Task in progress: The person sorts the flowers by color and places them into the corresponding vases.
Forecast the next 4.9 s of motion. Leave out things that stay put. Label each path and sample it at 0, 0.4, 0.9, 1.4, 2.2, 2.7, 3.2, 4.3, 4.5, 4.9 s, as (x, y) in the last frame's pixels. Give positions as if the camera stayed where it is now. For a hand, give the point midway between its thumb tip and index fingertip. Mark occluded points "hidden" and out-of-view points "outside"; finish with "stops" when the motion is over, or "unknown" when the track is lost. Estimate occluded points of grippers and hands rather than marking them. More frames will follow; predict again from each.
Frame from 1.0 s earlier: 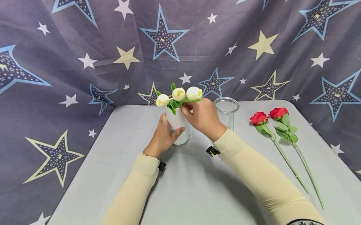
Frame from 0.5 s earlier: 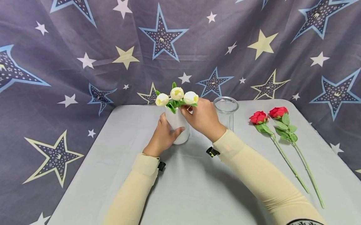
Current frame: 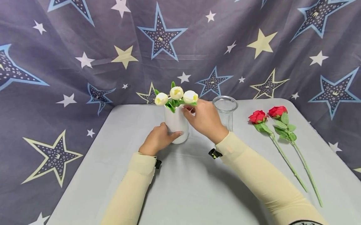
red rose with shorter stem: (271, 137) (271, 137) (271, 137) (271, 137) (271, 137) (271, 137) (271, 137) (283, 135) stops
left hand: (170, 130) (173, 147) (199, 141) (211, 124) (214, 119) (215, 121) stops
right hand: (179, 108) (188, 110) (204, 113) (223, 115) (250, 127) (263, 133) (269, 139) (271, 144) (271, 143) (271, 141)

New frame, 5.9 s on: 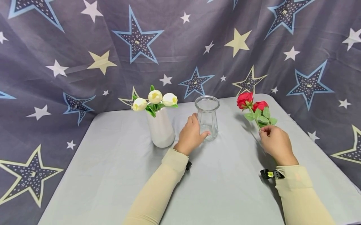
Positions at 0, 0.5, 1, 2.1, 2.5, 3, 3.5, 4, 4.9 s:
red rose with shorter stem: (257, 123) (252, 117) (252, 111) (250, 106) (252, 102) (256, 94) (260, 84) (262, 76) (248, 80)
right hand: (255, 131) (254, 126) (254, 122) (246, 112) (246, 107) (251, 98) (254, 89) (252, 81) (240, 85)

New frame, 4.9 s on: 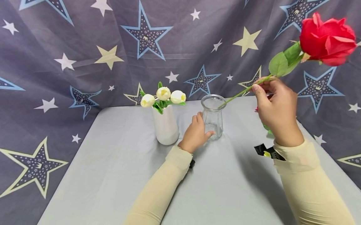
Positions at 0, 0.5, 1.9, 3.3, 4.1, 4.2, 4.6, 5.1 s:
red rose with shorter stem: (269, 77) (260, 81) (239, 91) (226, 97) (222, 95) stops
right hand: (249, 85) (241, 88) (226, 97) (220, 100) (221, 101) (221, 101) (220, 102) (220, 106)

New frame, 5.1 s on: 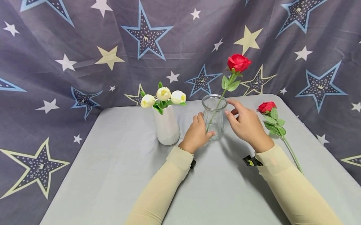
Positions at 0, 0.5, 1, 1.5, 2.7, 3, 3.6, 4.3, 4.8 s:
right hand: (221, 106) (225, 112) (231, 121) (239, 127) (276, 134) (279, 136) (280, 142) stops

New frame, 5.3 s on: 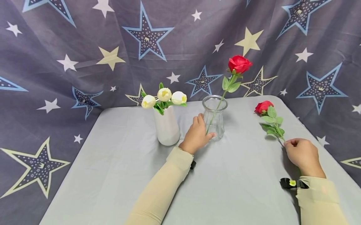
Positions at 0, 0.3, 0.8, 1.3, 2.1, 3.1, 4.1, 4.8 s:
red rose with longer stem: (281, 137) (282, 136) (280, 133) (281, 128) (288, 119) (284, 104) (282, 82) (269, 61)
right hand: (280, 143) (280, 141) (277, 138) (278, 134) (284, 127) (277, 115) (272, 95) (259, 76)

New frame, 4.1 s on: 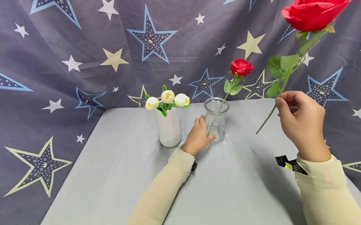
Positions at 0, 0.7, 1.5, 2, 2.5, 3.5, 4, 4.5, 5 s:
red rose with longer stem: (284, 86) (271, 65) (255, 56) (252, 64) (250, 78) (238, 89) (234, 92) (232, 96) (231, 99)
right hand: (273, 98) (262, 80) (249, 66) (245, 75) (241, 88) (228, 101) (223, 104) (221, 109) (220, 112)

